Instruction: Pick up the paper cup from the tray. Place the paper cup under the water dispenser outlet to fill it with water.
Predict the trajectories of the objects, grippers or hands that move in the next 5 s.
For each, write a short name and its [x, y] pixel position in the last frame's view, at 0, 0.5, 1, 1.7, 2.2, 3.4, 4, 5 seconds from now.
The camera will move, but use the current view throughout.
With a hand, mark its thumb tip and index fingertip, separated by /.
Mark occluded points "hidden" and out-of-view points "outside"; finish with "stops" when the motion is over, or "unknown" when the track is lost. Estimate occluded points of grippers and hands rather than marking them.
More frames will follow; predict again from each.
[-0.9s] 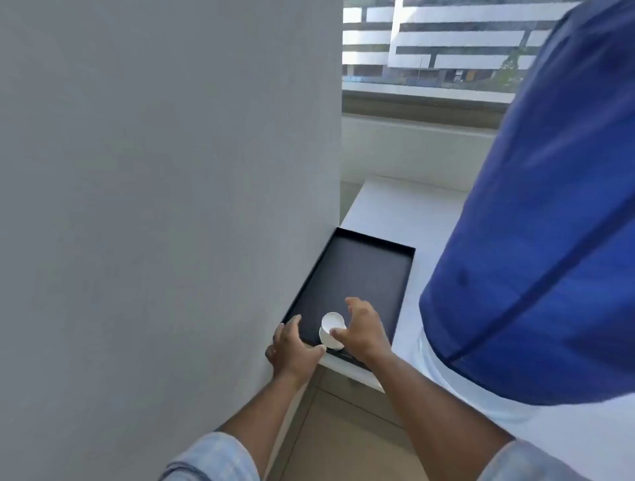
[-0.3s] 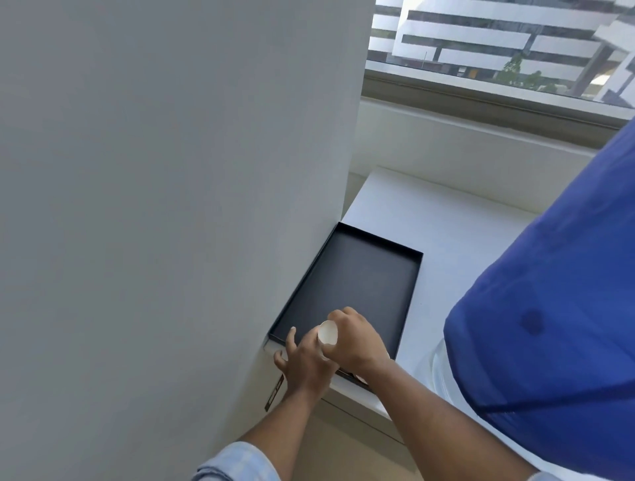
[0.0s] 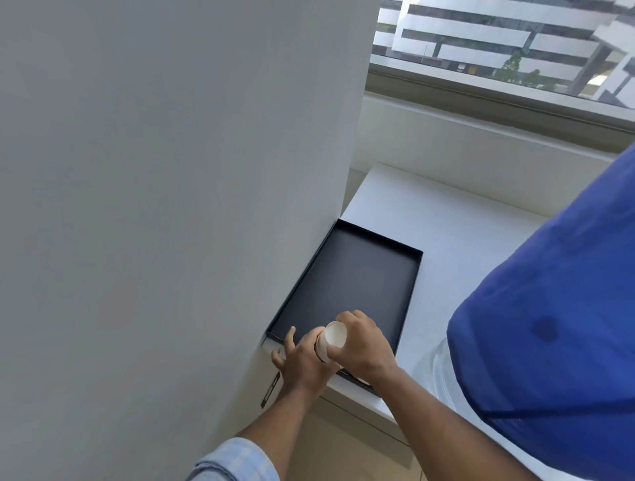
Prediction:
white paper cup: [335, 336] [339, 322] [358, 332] [393, 454] outside outside outside outside
left hand: [343, 357]/[327, 333] [337, 360]/[322, 338] [326, 357]/[315, 334] outside/[390, 427] outside outside outside outside
right hand: [326, 343]/[337, 324] [331, 324]/[340, 302] [351, 362]/[378, 342] [360, 477]/[392, 441] outside outside outside outside

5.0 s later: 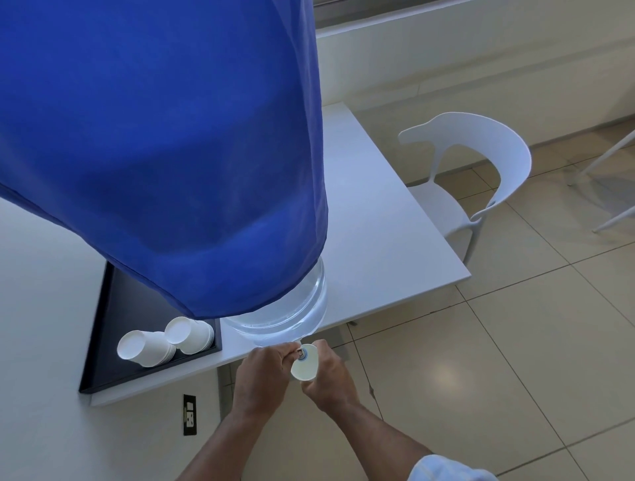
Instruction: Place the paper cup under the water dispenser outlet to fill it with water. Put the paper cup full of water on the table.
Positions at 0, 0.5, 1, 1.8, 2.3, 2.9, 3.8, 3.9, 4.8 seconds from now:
white paper cup: [305, 364] [306, 363] [307, 364] [311, 361] [321, 358] [364, 318] [368, 282] [367, 282] [372, 285]
left hand: [299, 348]/[299, 339] [297, 348]/[299, 343] [298, 347]/[299, 341] [302, 374]/[306, 355] unknown
right hand: [302, 379]/[308, 355] [299, 379]/[309, 353] [301, 377]/[310, 354] [299, 373]/[312, 351] [315, 372]/[326, 350] [350, 330]/[370, 306] [357, 296]/[376, 275] [358, 296]/[376, 274] [379, 314]/[394, 283]

